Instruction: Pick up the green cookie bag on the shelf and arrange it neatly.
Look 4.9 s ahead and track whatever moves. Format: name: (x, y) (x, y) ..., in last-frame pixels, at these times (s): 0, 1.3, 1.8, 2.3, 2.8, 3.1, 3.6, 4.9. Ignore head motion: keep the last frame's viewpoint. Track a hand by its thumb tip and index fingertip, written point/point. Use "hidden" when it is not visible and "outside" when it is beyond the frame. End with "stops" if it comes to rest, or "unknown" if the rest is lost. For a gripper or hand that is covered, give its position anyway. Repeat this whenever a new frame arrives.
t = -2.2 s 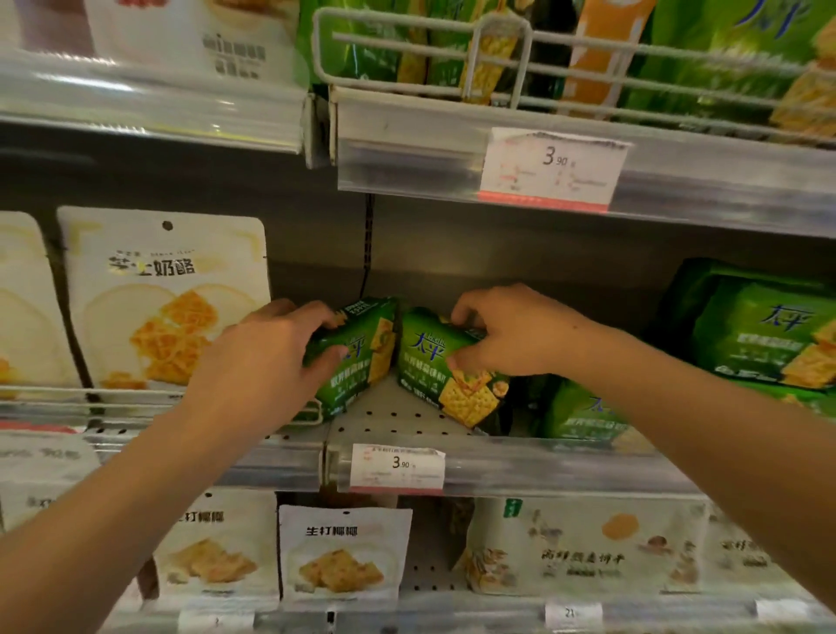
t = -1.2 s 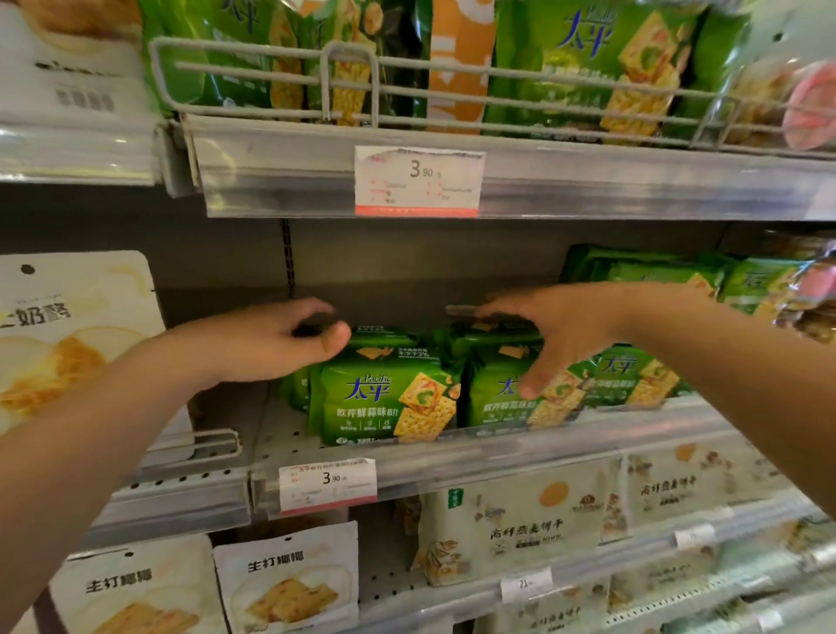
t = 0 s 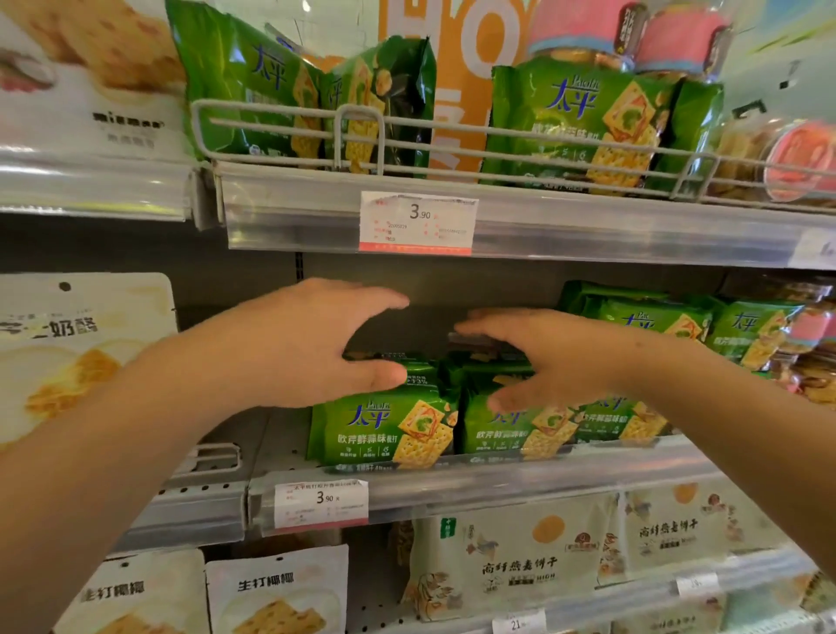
green cracker bag: (248, 94) (248, 94) (253, 94) (277, 92) (292, 113) hidden hidden hidden
green cracker bag: (379, 107) (379, 107) (377, 113) (407, 124) (406, 109) (417, 111) (412, 106) outside
left hand: (411, 380)/(415, 295) (259, 35)/outside (251, 67)/(227, 27) (275, 90)/(291, 42) (408, 61)/(371, 59) (398, 112)/(408, 60) (407, 107)/(374, 2) (633, 221)/(582, 154)
right hand: (482, 404)/(448, 319) (376, 10)/(386, 4) (404, 90)/(396, 47) (472, 103)/(442, 70) (467, 96)/(436, 55) (476, 97)/(447, 60) (479, 102)/(451, 80) (726, 217)/(720, 164)

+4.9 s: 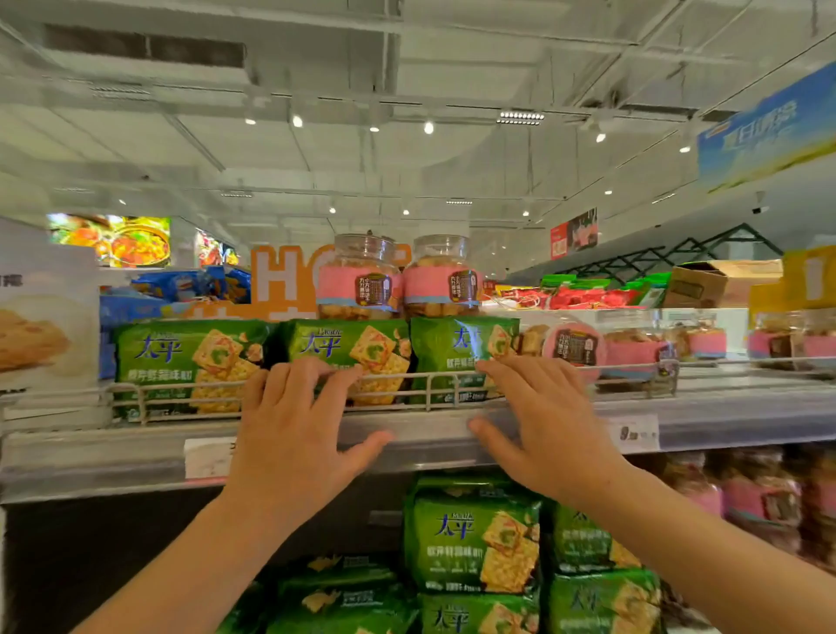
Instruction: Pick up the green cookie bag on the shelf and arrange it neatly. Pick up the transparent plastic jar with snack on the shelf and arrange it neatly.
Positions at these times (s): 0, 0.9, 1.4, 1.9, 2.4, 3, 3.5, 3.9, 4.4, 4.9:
clear snack jar with pink label: (359, 277) (366, 280) (367, 279) (392, 238) (749, 372) (800, 287) (723, 327) (714, 350) stops
clear snack jar with pink label: (440, 276) (444, 277) (443, 278) (501, 244) outside outside (828, 318) (803, 347) (811, 346) outside
left hand: (384, 431)/(342, 375) (399, 249)/(371, 228) (396, 264)/(374, 241) (421, 208)/(383, 169) (814, 383)/(750, 299) outside/(795, 243) (764, 301)/(733, 290) (749, 318)/(721, 312) (756, 319)/(725, 311) (633, 305)/(649, 295)
right hand: (472, 420)/(477, 366) (445, 241)/(463, 221) (426, 245)/(449, 241) (487, 201)/(509, 185) outside outside (802, 282)/(804, 271) (766, 310)/(772, 306) (770, 312)/(768, 299) (731, 310)/(713, 278)

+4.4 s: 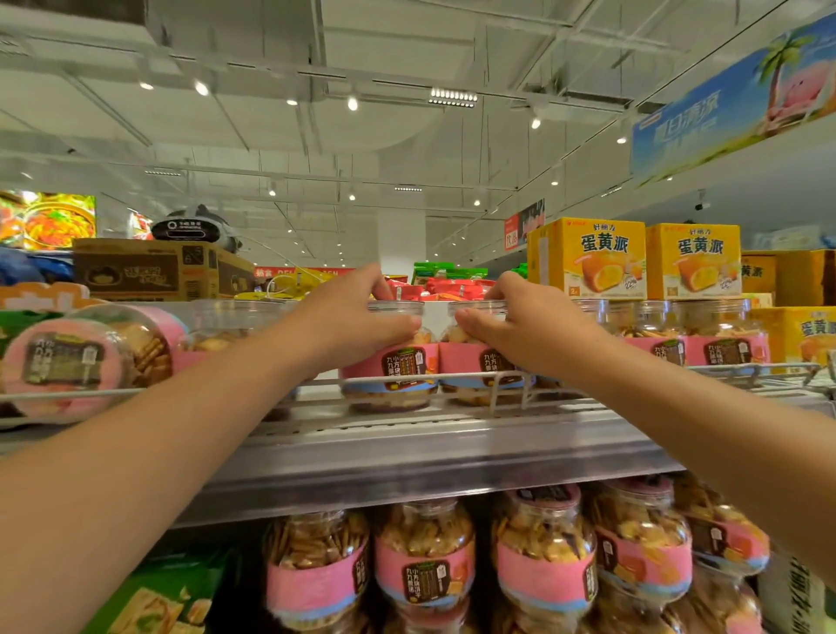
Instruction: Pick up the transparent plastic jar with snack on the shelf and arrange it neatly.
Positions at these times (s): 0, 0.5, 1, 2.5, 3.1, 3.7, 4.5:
clear snack jar with pink label: (89, 362) (89, 362) (115, 362) (101, 370) (313, 205) (387, 251) (397, 251)
clear snack jar with pink label: (229, 342) (229, 342) (203, 367) (225, 365) (441, 189) (482, 252) (482, 252)
left hand: (424, 317)/(395, 306) (147, 294)/(158, 278) (149, 376)/(122, 299) (142, 309)/(128, 302) (343, 141)/(327, 154) (416, 207)/(403, 211) (396, 175)/(372, 143)
right hand: (454, 308)/(484, 290) (325, 304)/(322, 257) (188, 317)/(218, 300) (187, 311)/(214, 308) (405, 131)/(420, 137) (453, 207)/(461, 212) (485, 200)/(489, 174)

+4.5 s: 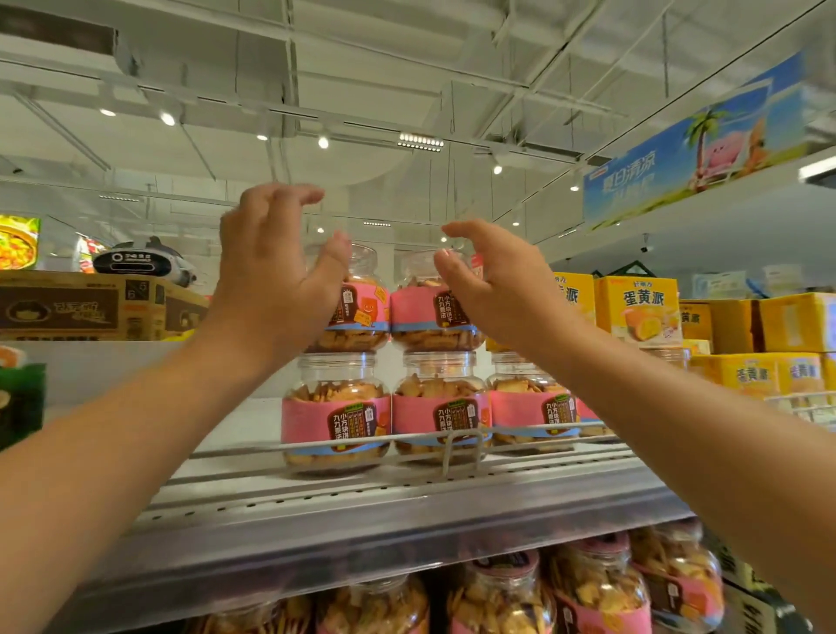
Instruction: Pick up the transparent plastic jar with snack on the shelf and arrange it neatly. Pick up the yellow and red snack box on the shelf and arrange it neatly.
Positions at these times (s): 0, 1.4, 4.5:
yellow custard pie box: (564, 301) (564, 301) outside
yellow custard pie box: (639, 310) (639, 310) outside
left hand: (343, 227)/(321, 193) (668, 479)/(620, 423) outside
right hand: (436, 253)/(441, 226) (716, 457)/(683, 411) outside

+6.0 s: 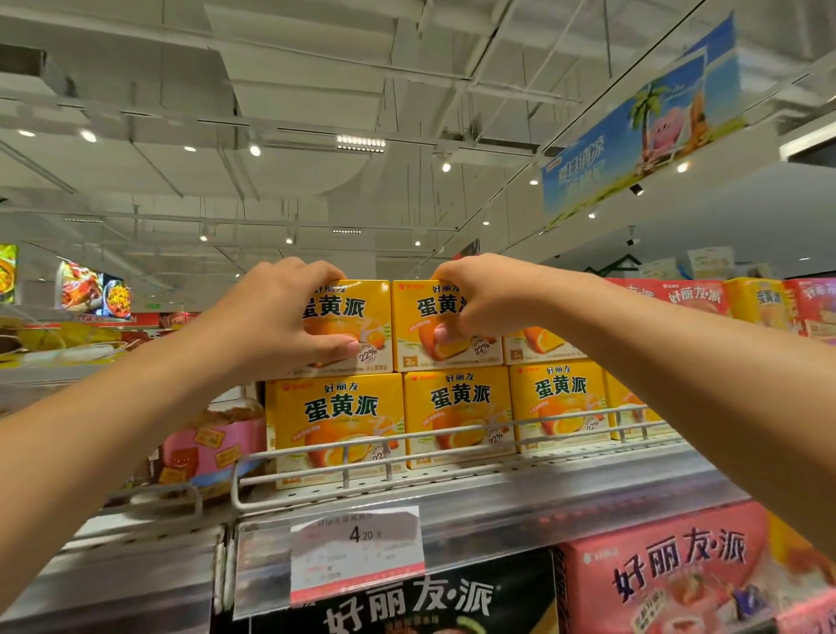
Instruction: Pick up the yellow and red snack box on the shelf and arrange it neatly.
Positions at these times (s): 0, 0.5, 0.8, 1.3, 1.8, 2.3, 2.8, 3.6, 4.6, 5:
red chocolate pie box: (695, 298) (695, 298) (695, 298) (695, 298) (695, 298) (695, 298) (703, 313) (804, 290) outside outside
left hand: (359, 345)/(346, 277) (475, 409)/(472, 340) (591, 497)/(561, 411) (704, 470)/(623, 416) (724, 460)/(647, 402) (750, 437)/(681, 405) (717, 327)/(663, 272) (773, 315)/(766, 253) outside outside
right hand: (429, 334)/(436, 304) (516, 354)/(505, 303) (664, 447)/(641, 393) (778, 427)/(745, 383) (803, 429)/(759, 386) (830, 418)/(787, 381) (830, 421)/(790, 385) (829, 423)/(790, 383) outside outside

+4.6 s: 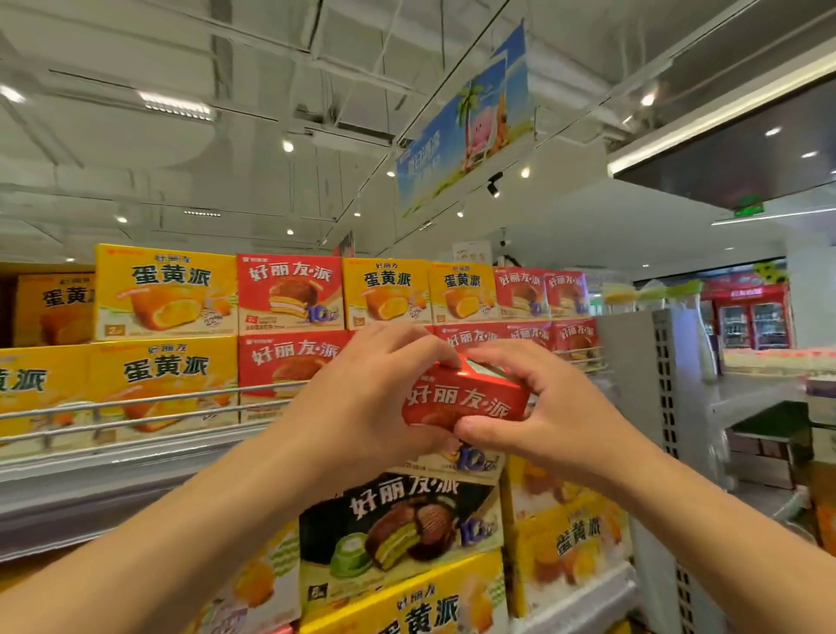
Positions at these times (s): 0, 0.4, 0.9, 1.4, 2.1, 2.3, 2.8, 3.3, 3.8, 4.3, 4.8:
red chocolate pie box: (464, 405) (534, 365) (534, 361) (558, 267) (395, 232) (395, 245) (389, 293) stops
yellow custard pie box: (387, 292) (387, 292) (395, 289) (394, 240) (270, 338) (284, 335) (309, 344) (315, 344) (341, 347) (213, 367) outside
yellow custard pie box: (462, 292) (462, 292) (462, 292) (462, 292) (462, 292) (462, 292) (462, 292) (462, 292) (470, 290) (459, 284) outside
left hand: (459, 445)/(462, 356) (433, 286)/(402, 224) (400, 307)/(381, 253) (395, 264)/(387, 189) (268, 376)/(285, 291) (278, 371)/(297, 286) (304, 373)/(320, 294) (312, 373)/(327, 297) (336, 376)/(355, 304) (204, 413)/(223, 302) outside
right hand: (459, 428)/(458, 349) (545, 373)/(508, 316) (521, 377)/(526, 314) (570, 277)/(547, 241) (393, 226)/(388, 207) (392, 239)/(388, 221) (381, 287)/(382, 280) (428, 288)/(418, 239) (457, 306)/(450, 261) (449, 300)/(431, 239) outside

